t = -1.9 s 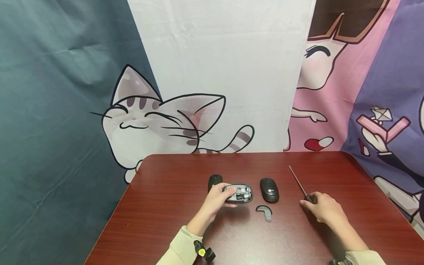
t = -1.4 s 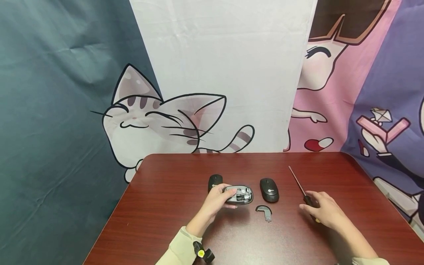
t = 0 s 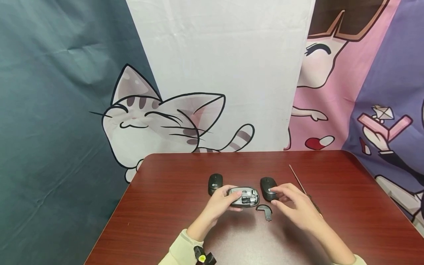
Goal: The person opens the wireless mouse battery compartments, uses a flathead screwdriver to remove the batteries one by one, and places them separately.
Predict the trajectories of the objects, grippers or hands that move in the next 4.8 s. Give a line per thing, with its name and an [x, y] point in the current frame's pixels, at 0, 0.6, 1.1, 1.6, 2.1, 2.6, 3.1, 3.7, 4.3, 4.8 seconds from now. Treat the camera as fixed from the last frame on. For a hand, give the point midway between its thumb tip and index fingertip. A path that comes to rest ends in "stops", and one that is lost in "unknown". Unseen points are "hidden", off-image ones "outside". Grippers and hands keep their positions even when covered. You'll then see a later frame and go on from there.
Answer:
black wireless mouse: [243, 197] [246, 199] [247, 198] [246, 199] [247, 199] [248, 200] [250, 200] [251, 204] [256, 211] [262, 220]
black and silver battery: [248, 200] [251, 201] [252, 202] [252, 202] [253, 203] [255, 204] [260, 203] [269, 204] [279, 204] [281, 204]
left hand: [240, 192] [244, 194] [244, 194] [244, 195] [245, 196] [244, 198] [245, 198] [246, 201] [250, 209] [257, 219]
right hand: [272, 198] [263, 202] [259, 203] [258, 205] [258, 205] [261, 207] [267, 206] [276, 206] [285, 206] [288, 205]

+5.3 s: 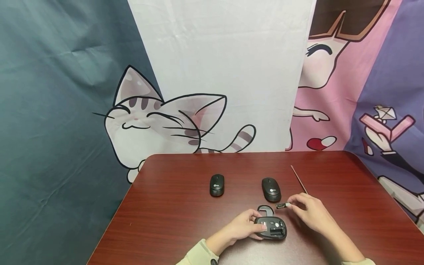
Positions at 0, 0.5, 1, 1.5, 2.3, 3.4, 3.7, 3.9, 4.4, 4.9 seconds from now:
left hand: [266, 226] [269, 229] [270, 227] [271, 228] [270, 225] [265, 190] [265, 190] [266, 192] [269, 192] [268, 188]
right hand: [289, 206] [289, 207] [289, 209] [291, 211] [293, 212] [281, 188] [278, 190] [276, 192] [275, 193] [275, 187]

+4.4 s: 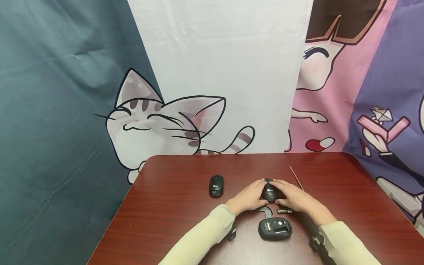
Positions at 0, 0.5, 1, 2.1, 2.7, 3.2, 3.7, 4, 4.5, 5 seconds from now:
black wireless mouse: [270, 191] [270, 187] [267, 176] [254, 189] [251, 200] [248, 204] stops
curved black battery cover: hidden hidden hidden [254, 178] [252, 188] [250, 192] [249, 195] [248, 195] [248, 191] [247, 190]
left hand: [268, 193] [267, 188] [266, 178] [250, 183] [249, 191] [245, 191] [244, 194] [242, 194] [245, 197] [245, 200]
right hand: [273, 193] [274, 188] [270, 178] [258, 184] [255, 193] [251, 198] [249, 199] [248, 200] [250, 197] [249, 195]

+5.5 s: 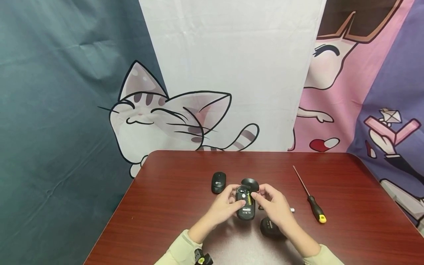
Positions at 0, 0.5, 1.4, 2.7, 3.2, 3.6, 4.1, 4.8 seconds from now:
black wireless mouse: [246, 203] [235, 199] [223, 195] stops
curved black battery cover: [251, 184] [249, 184] [237, 206] [236, 210] stops
left hand: [244, 196] [232, 192] [221, 189] stops
right hand: [253, 194] [250, 194] [237, 213] [237, 213] [240, 207] [252, 197] [264, 191] [286, 191]

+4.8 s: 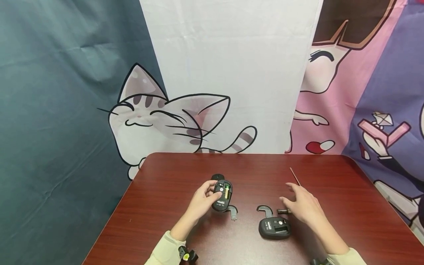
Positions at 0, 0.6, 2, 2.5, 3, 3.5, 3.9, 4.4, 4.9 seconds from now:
black wireless mouse: [222, 195] [221, 194] [225, 193] [223, 193] [223, 193] [224, 193] [226, 193] [230, 193] [234, 190]
black and yellow flathead screwdriver: [298, 183] [298, 183] [308, 198] [309, 196] [316, 183] [325, 170] [331, 170] [328, 173] [322, 172]
left hand: [220, 189] [219, 188] [223, 186] [222, 184] [222, 186] [223, 189] [226, 188] [229, 187] [234, 185]
right hand: [284, 191] [306, 197] [313, 209] [316, 208] [327, 192] [344, 174] [355, 171] [355, 173] [352, 175]

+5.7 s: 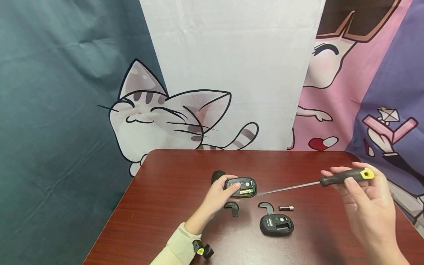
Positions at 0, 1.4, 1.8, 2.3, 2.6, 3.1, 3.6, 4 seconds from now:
black and yellow flathead screwdriver: [320, 182] [303, 188] [299, 190] [287, 198] [301, 189] [307, 184] [301, 187] [297, 190]
right hand: [354, 173] [328, 184] [322, 188] [304, 198] [326, 184] [332, 177] [324, 182] [321, 186]

